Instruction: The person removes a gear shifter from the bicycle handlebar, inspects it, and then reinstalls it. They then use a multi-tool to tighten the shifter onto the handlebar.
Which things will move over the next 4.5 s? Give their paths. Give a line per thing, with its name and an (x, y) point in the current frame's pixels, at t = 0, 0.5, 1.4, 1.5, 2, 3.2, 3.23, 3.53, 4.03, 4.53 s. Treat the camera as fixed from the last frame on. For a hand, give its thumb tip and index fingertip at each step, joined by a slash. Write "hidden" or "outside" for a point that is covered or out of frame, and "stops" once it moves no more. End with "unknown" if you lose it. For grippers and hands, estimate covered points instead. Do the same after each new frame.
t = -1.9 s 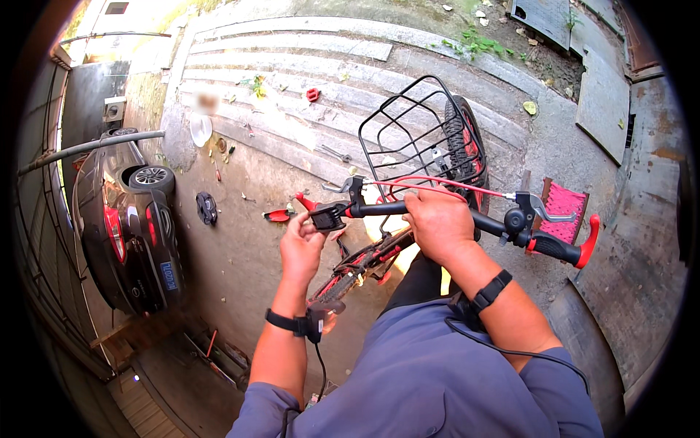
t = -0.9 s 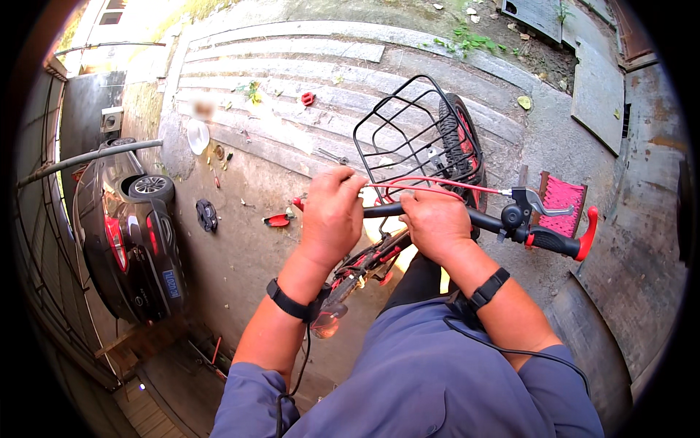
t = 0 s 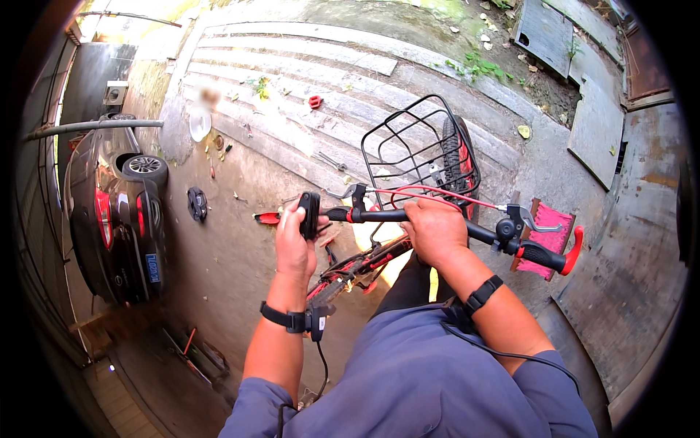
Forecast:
black folding multi-tool: (310, 215) (328, 249) (347, 248) (348, 246) (351, 241) (357, 252) (356, 252) (335, 244) (322, 213) (325, 214)
black and red bicycle with basket: (422, 220) (420, 216) (421, 222) (422, 222) (422, 223) (406, 214) (406, 214) (408, 214) (419, 218) (427, 225)
left hand: (299, 209)/(309, 198) (318, 244)/(328, 237) (336, 228)/(353, 236) (338, 227)/(353, 234) (340, 220)/(359, 225) (341, 244)/(361, 238) (341, 245)/(360, 240) (339, 247)/(331, 229) (330, 225)/(315, 194) (325, 216)/(329, 198)
right hand: (407, 226)/(413, 218) (406, 221)/(411, 213) (405, 219)/(405, 211) (406, 217)/(405, 210) (406, 219)/(404, 209) (418, 216)/(413, 198) (418, 216)/(413, 198) (415, 218)/(413, 201) (408, 223)/(406, 206) (434, 271)/(435, 254)

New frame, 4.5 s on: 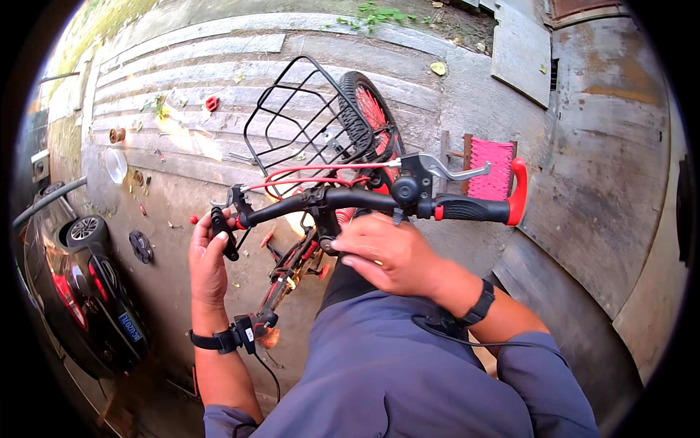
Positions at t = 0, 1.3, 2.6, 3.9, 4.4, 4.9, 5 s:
black folding multi-tool: (223, 232) (211, 240) (211, 239) (207, 261) (208, 261) (234, 281) (238, 284)
black and red bicycle with basket: (323, 214) (319, 229) (330, 226) (321, 219) (319, 218) (325, 216) (325, 215)
left hand: (222, 235)/(222, 212) (207, 240)/(212, 220) (206, 237)/(210, 220) (203, 258)/(201, 243) (203, 259)/(201, 243) (226, 281)/(226, 264) (230, 283)/(230, 267)
right hand: (349, 265)/(341, 246) (410, 242)/(410, 207) (416, 250)/(414, 193) (434, 225)/(423, 178) (432, 224)/(423, 181) (448, 220)/(447, 186) (450, 219)/(446, 186)

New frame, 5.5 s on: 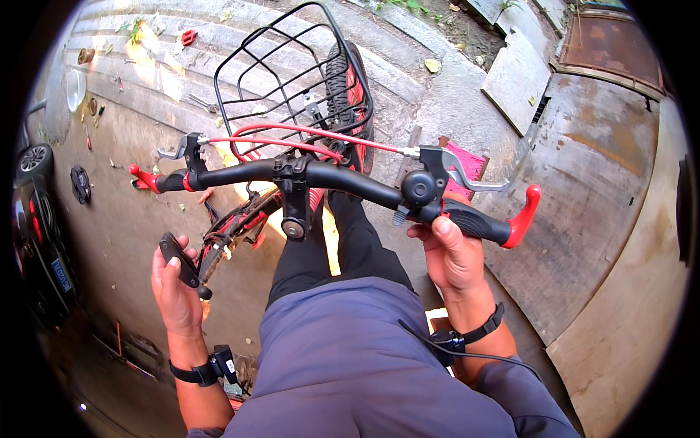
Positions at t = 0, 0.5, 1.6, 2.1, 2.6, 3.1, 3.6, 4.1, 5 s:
black folding multi-tool: (179, 261) (184, 249) (170, 246) (191, 265) (260, 295) (316, 338) (338, 357) (295, 373) (152, 192)
black and red bicycle with basket: (292, 189) (279, 190) (285, 189) (307, 178) (307, 178) (307, 178) (307, 178) (307, 178) (319, 174)
left hand: (172, 259)/(172, 237) (179, 248)/(176, 223) (164, 240)/(161, 222) (189, 266)/(185, 240) (260, 304)/(249, 250) (301, 341)/(306, 311) (355, 369)/(336, 352) (314, 374)/(288, 365) (155, 179)/(150, 172)
right hand: (439, 222)/(431, 188) (412, 222)/(411, 196) (435, 228)/(428, 191) (456, 298)/(454, 267) (313, 344)/(290, 282) (340, 356)/(330, 329) (347, 354)/(344, 342) (301, 382)/(306, 364) (213, 175)/(219, 156)

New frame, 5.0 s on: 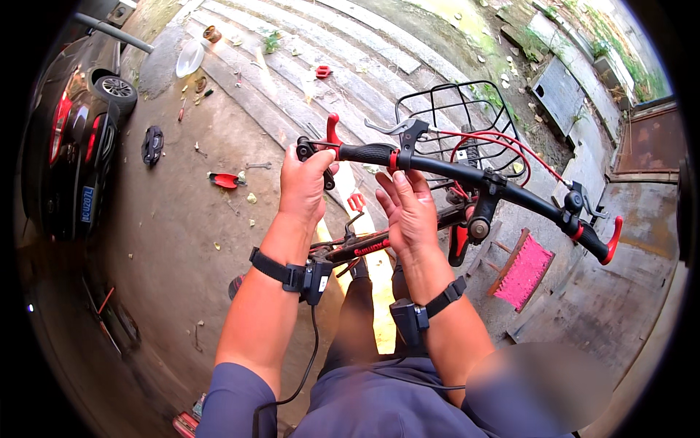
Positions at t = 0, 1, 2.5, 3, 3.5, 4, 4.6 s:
black folding multi-tool: (314, 160) (320, 157) (352, 271) (370, 270) (389, 275) (397, 269) (367, 313)
left hand: (331, 148)/(321, 142) (337, 147)/(332, 141) (350, 271)/(361, 249) (359, 268)/(369, 242) (375, 272)/(368, 251) (385, 283)/(374, 248) (359, 322)/(371, 270)
right hand: (396, 173)/(402, 163) (399, 172)/(401, 157) (359, 296)/(357, 254) (379, 310)/(400, 227) (385, 312)/(390, 253) (401, 298)/(395, 255) (402, 293)/(397, 275)

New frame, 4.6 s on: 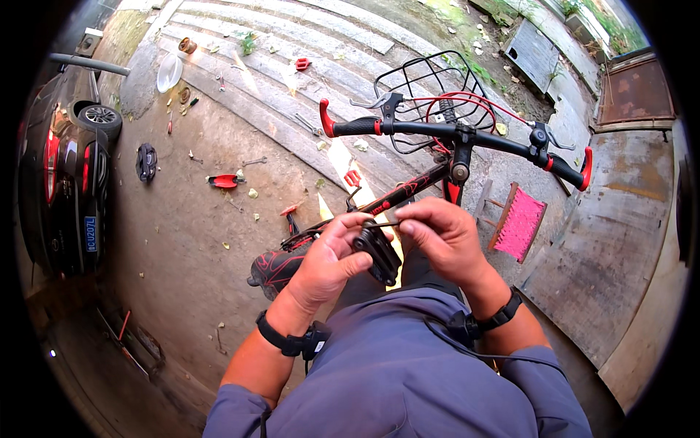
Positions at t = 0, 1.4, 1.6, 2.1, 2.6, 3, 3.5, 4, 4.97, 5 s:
black folding multi-tool: (377, 253) (510, 376) (506, 386) (472, 428) outside outside outside outside stops
left hand: (372, 260)/(374, 220) (513, 364)/(517, 347) (521, 381)/(518, 371) (486, 428)/(469, 425) outside outside outside outside stops
right hand: (402, 230)/(396, 216) (483, 412)/(493, 412) (503, 406)/(508, 404) (477, 432)/(477, 427) outside outside outside outside outside outside

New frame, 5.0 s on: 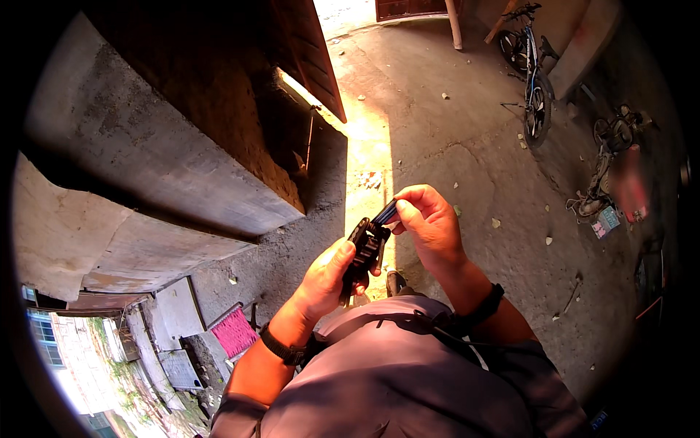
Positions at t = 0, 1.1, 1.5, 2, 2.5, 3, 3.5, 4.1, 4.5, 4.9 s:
black folding multi-tool: (364, 252) (365, 249) (366, 253) (368, 269) (372, 273) (369, 254) (367, 254) (340, 249) (316, 286) (273, 358)
left hand: (346, 239)/(373, 247) (373, 269)/(354, 228) (369, 271)/(361, 231) (366, 288)/(369, 252) (367, 291)/(377, 255) (367, 277)/(375, 242) (365, 276)/(369, 242) (351, 264)/(344, 237) (322, 296)/(312, 271) (268, 366)/(269, 341)
right hand: (398, 205)/(395, 199) (411, 211)/(406, 211) (417, 224)/(411, 226) (419, 253)/(408, 253) (414, 260)/(404, 260) (404, 229)/(397, 244) (390, 227)/(388, 241) (390, 229)/(370, 228) (331, 283)/(326, 267) (272, 365)/(262, 338)

